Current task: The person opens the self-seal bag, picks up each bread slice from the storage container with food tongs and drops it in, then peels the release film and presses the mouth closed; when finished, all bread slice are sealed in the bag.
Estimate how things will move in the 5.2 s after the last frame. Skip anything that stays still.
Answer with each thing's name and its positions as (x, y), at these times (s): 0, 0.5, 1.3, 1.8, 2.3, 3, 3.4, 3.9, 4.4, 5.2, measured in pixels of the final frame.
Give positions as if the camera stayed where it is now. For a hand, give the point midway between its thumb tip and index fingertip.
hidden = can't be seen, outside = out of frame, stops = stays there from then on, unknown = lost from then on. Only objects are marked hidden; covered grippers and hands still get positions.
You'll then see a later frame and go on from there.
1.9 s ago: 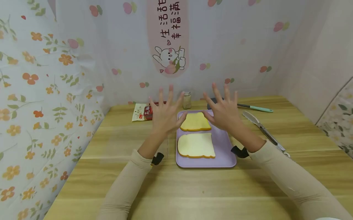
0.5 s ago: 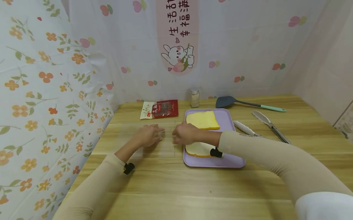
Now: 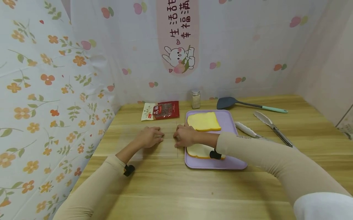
left hand: (165, 137) (162, 138) (161, 139) (160, 139) (159, 137) (156, 133) (156, 132) (157, 131) (156, 129) (156, 133)

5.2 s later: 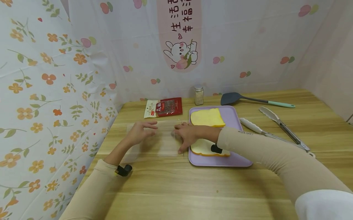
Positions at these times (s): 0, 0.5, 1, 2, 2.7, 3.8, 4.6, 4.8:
right hand: (176, 142) (176, 142) (176, 143) (176, 140) (178, 138) (235, 125) (272, 134) (275, 136)

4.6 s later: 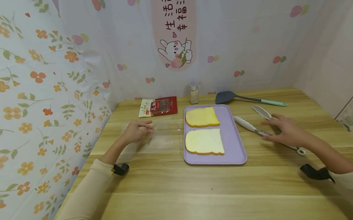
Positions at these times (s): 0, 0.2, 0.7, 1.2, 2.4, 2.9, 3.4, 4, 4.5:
metal food tongs with white tips: (270, 131) (270, 131) (270, 131) (269, 130) (267, 123) (260, 138) (258, 134) (256, 132) (254, 130)
right hand: (265, 132) (268, 134) (269, 132) (270, 129) (265, 122) (258, 134) (254, 131) (248, 131) (249, 128)

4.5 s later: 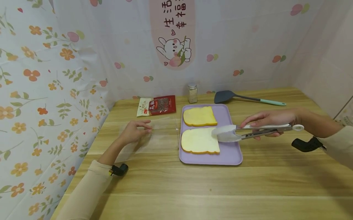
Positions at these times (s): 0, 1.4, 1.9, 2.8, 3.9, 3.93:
white bread slice with brown crust: (200, 141) (193, 141) (193, 138) (177, 129) (167, 131) (166, 131)
metal food tongs with white tips: (254, 131) (248, 140) (250, 142) (231, 136) (218, 133) (217, 133)
lavender plastic tray: (210, 134) (201, 135) stops
left hand: (152, 130) (151, 130) (146, 128) (142, 125) stops
right hand: (249, 128) (244, 139) (248, 142) (230, 136) (215, 133) (215, 133)

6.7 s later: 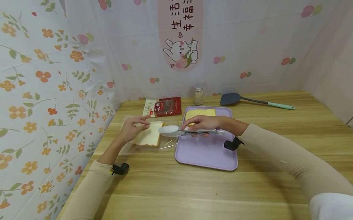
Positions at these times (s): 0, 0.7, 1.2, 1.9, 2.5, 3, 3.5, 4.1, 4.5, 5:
metal food tongs with white tips: (191, 131) (191, 133) (197, 132) (223, 137) (243, 133) (245, 129) (245, 128) (244, 131) (243, 133) (241, 129)
right hand: (187, 131) (186, 132) (192, 129) (219, 132) (239, 126) (237, 120) (239, 118) (239, 124) (236, 125) (235, 122)

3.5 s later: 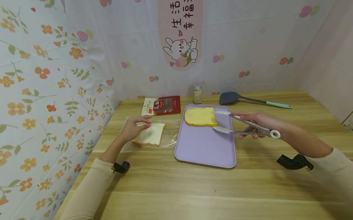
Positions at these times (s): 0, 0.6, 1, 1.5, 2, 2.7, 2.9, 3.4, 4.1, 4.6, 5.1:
yellow bread slice: (201, 117) (199, 114) (197, 113) (197, 113) (196, 113) (196, 112) (198, 114) (199, 116) (187, 128) (183, 128) (179, 126)
metal food tongs with white tips: (244, 126) (243, 129) (242, 131) (240, 128) (240, 122) (241, 124) (244, 127) (249, 135) (239, 146) (234, 145) (228, 146)
right hand: (238, 116) (238, 122) (235, 123) (234, 120) (235, 117) (237, 120) (241, 123) (247, 132) (239, 144) (232, 143) (226, 143)

